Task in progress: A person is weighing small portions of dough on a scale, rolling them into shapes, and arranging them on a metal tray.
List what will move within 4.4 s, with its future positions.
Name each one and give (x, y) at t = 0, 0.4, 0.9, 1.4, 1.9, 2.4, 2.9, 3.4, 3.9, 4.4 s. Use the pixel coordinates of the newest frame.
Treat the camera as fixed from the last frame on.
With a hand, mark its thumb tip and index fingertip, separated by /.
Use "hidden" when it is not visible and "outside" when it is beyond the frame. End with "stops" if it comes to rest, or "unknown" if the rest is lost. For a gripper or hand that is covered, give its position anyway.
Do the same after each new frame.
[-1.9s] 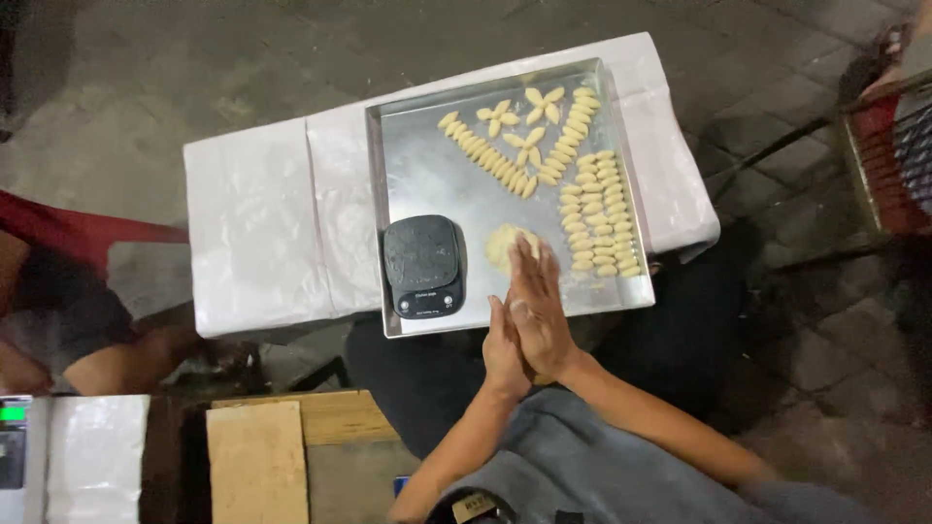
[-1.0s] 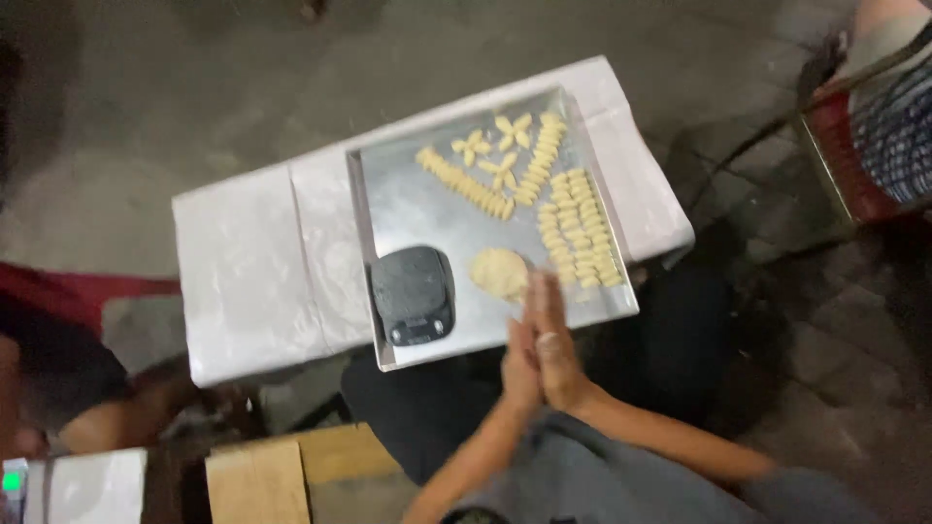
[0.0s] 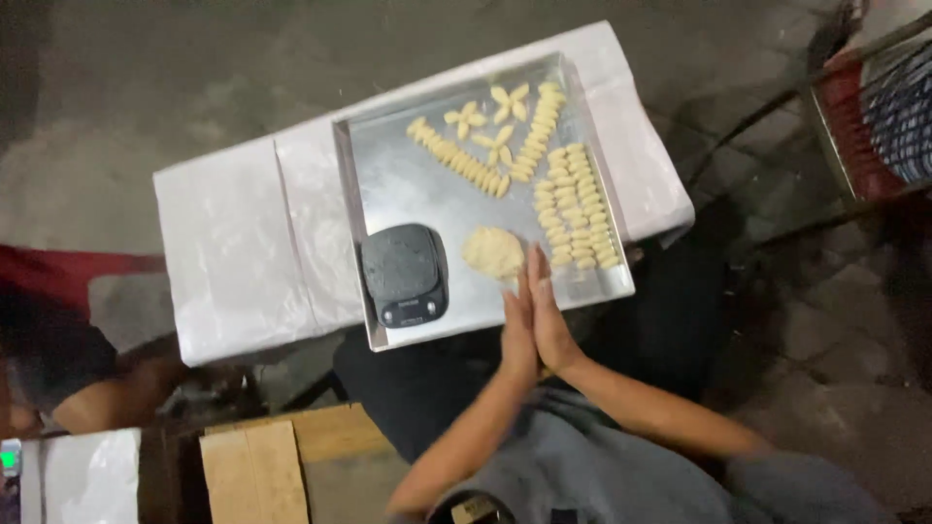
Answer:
small oval dough piece: hidden hidden hidden (562, 281) (551, 285) (519, 287) (512, 292) (558, 276) (568, 272) (566, 272)
left hand: (513, 307)/(536, 282) (501, 278)/(516, 254) (521, 287)/(525, 260) (522, 279)/(508, 245) (559, 292)/(553, 276) (514, 297)/(507, 278) (512, 302)/(503, 291) (562, 275)/(555, 271) (565, 275)/(561, 276) (505, 316)/(511, 310)
right hand: (543, 287)/(535, 252) (536, 270)/(525, 240) (569, 278)/(549, 257) (592, 221)/(522, 209) (585, 231)/(522, 226) (524, 298)/(526, 275) (540, 289)/(541, 283) (632, 253)/(629, 243) (626, 255)/(626, 245) (529, 281)/(525, 253)

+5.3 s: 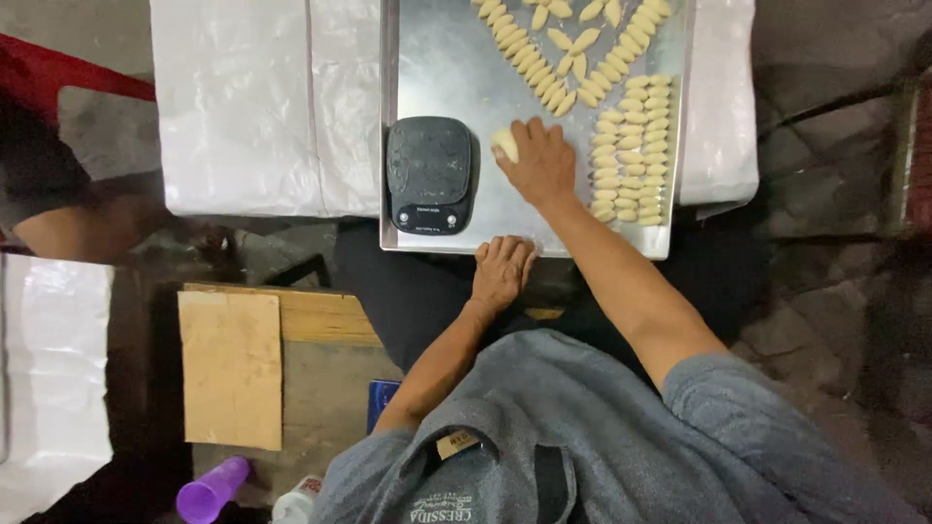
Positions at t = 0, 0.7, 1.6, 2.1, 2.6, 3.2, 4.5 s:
large dough lump: (517, 146) (500, 167) (525, 189) (534, 157) (543, 181) (535, 173) (562, 175)
left hand: (534, 253)/(528, 250) (532, 252)/(525, 249) (531, 250)/(521, 256) (536, 253)/(521, 256) (537, 252)/(523, 254) (536, 253)/(523, 256) (510, 250)/(517, 236)
right hand: (494, 147)/(518, 129) (475, 136)/(502, 87) (501, 207)/(507, 171) (472, 158)/(479, 128) (539, 179)/(547, 147) (520, 181)/(536, 151) (570, 149)/(579, 160)

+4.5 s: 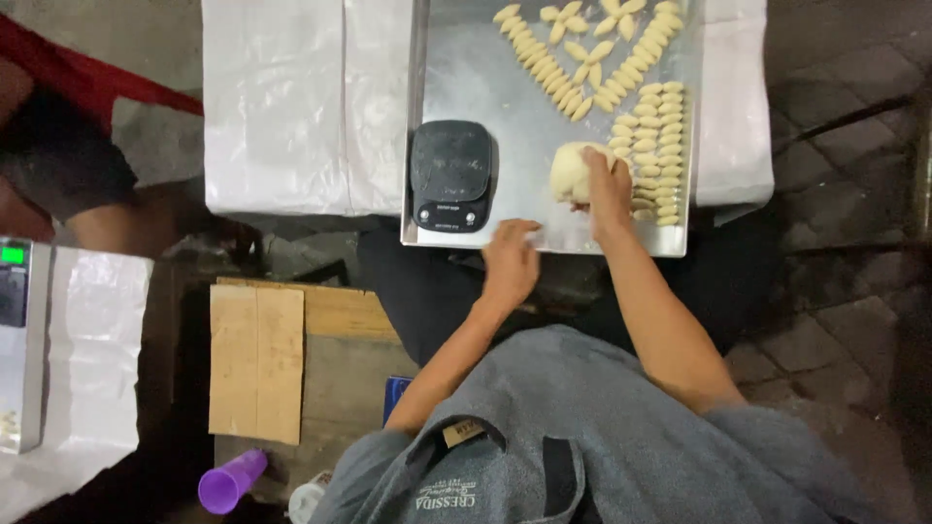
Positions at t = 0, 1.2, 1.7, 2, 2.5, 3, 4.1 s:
large dough lump: (580, 172) (537, 161) (534, 165) (538, 163) (531, 161) stops
small oval dough piece: hidden hidden (554, 187) (561, 195) (538, 192) (454, 158) (547, 230)
left hand: (528, 242)/(535, 228) (535, 179)/(539, 142) (534, 182)/(542, 149) (528, 179)/(541, 147) (536, 195)/(532, 184) (448, 165)/(440, 157) (543, 234)/(534, 217)
right hand: (587, 146)/(596, 159) (550, 178)/(562, 158) (554, 190)/(558, 180) (562, 196)/(564, 189) (576, 194)/(576, 174) (585, 205)/(576, 200) (556, 229)/(554, 221)

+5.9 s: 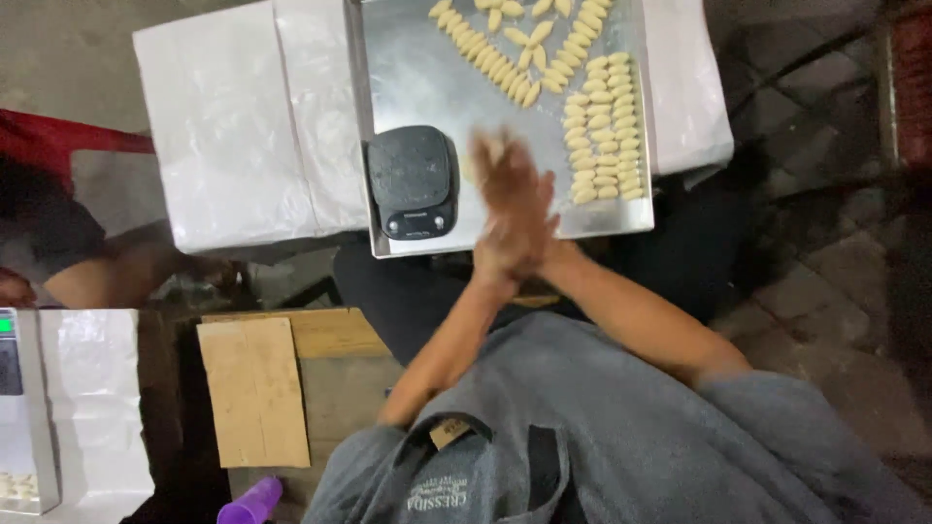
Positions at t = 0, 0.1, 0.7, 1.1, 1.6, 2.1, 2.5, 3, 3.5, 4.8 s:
left hand: (534, 255)/(523, 226) (492, 212)/(510, 209) (474, 230)/(486, 203) (486, 263)/(487, 195) (503, 201)/(542, 183) (527, 203)/(557, 154) (510, 189)/(540, 160) (555, 219)/(554, 213) (576, 192)/(566, 199) (510, 198)/(496, 165)
right hand: (479, 248)/(483, 164) (476, 250)/(476, 163) (485, 221)/(484, 148) (502, 229)/(498, 146) (596, 199)/(599, 122) (592, 174)/(591, 111) (629, 145)/(572, 116) (659, 188)/(604, 158) (664, 212)/(625, 209) (504, 180)/(507, 171)

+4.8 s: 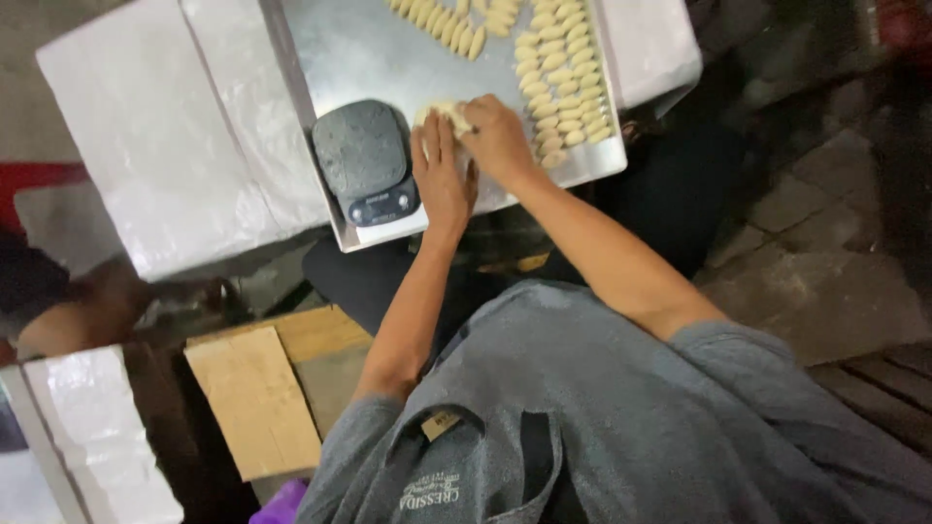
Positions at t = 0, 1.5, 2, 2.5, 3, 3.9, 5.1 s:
small oval dough piece: hidden (377, 147) (455, 171) (477, 191) hidden hidden hidden
left hand: (471, 147)/(448, 113) (372, 142)/(367, 132) (445, 167)/(435, 162) (463, 182)/(467, 182) (486, 181)/(504, 164) (498, 177)/(491, 158) (500, 156)/(495, 131)
right hand: (461, 129)/(463, 118) (506, 157)/(500, 150) (471, 189)/(467, 158) (483, 196)/(480, 169) (482, 164)/(466, 116) (449, 171)/(447, 82) (497, 156)/(490, 77)

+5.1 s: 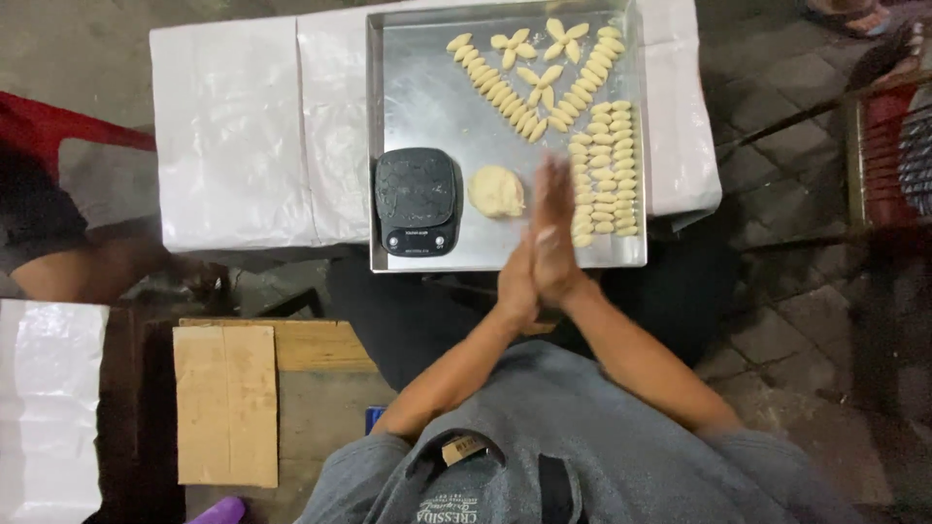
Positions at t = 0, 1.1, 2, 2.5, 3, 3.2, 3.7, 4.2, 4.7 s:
large dough lump: (497, 191) (497, 191) (497, 191) (497, 191) (497, 191) (497, 191) (492, 193) (483, 167) (480, 153)
small oval dough piece: hidden (519, 246) (568, 208) (553, 228) (556, 230) (556, 230) (556, 230) hidden hidden
left hand: (546, 223)/(544, 202) (496, 202)/(535, 192) (406, 242)/(437, 224) (309, 336)/(309, 336) (325, 329)/(326, 329) (410, 265)/(409, 256) (492, 262)/(496, 259) (493, 258)/(491, 264) (499, 259)/(494, 264)
right hand: (551, 220)/(560, 157) (588, 188)/(563, 165) (568, 211)/(573, 203) (563, 230)/(562, 221) (582, 229)/(572, 210) (563, 231)/(555, 214) (496, 231)/(493, 200) (455, 170)/(469, 161) (460, 125)/(466, 131)

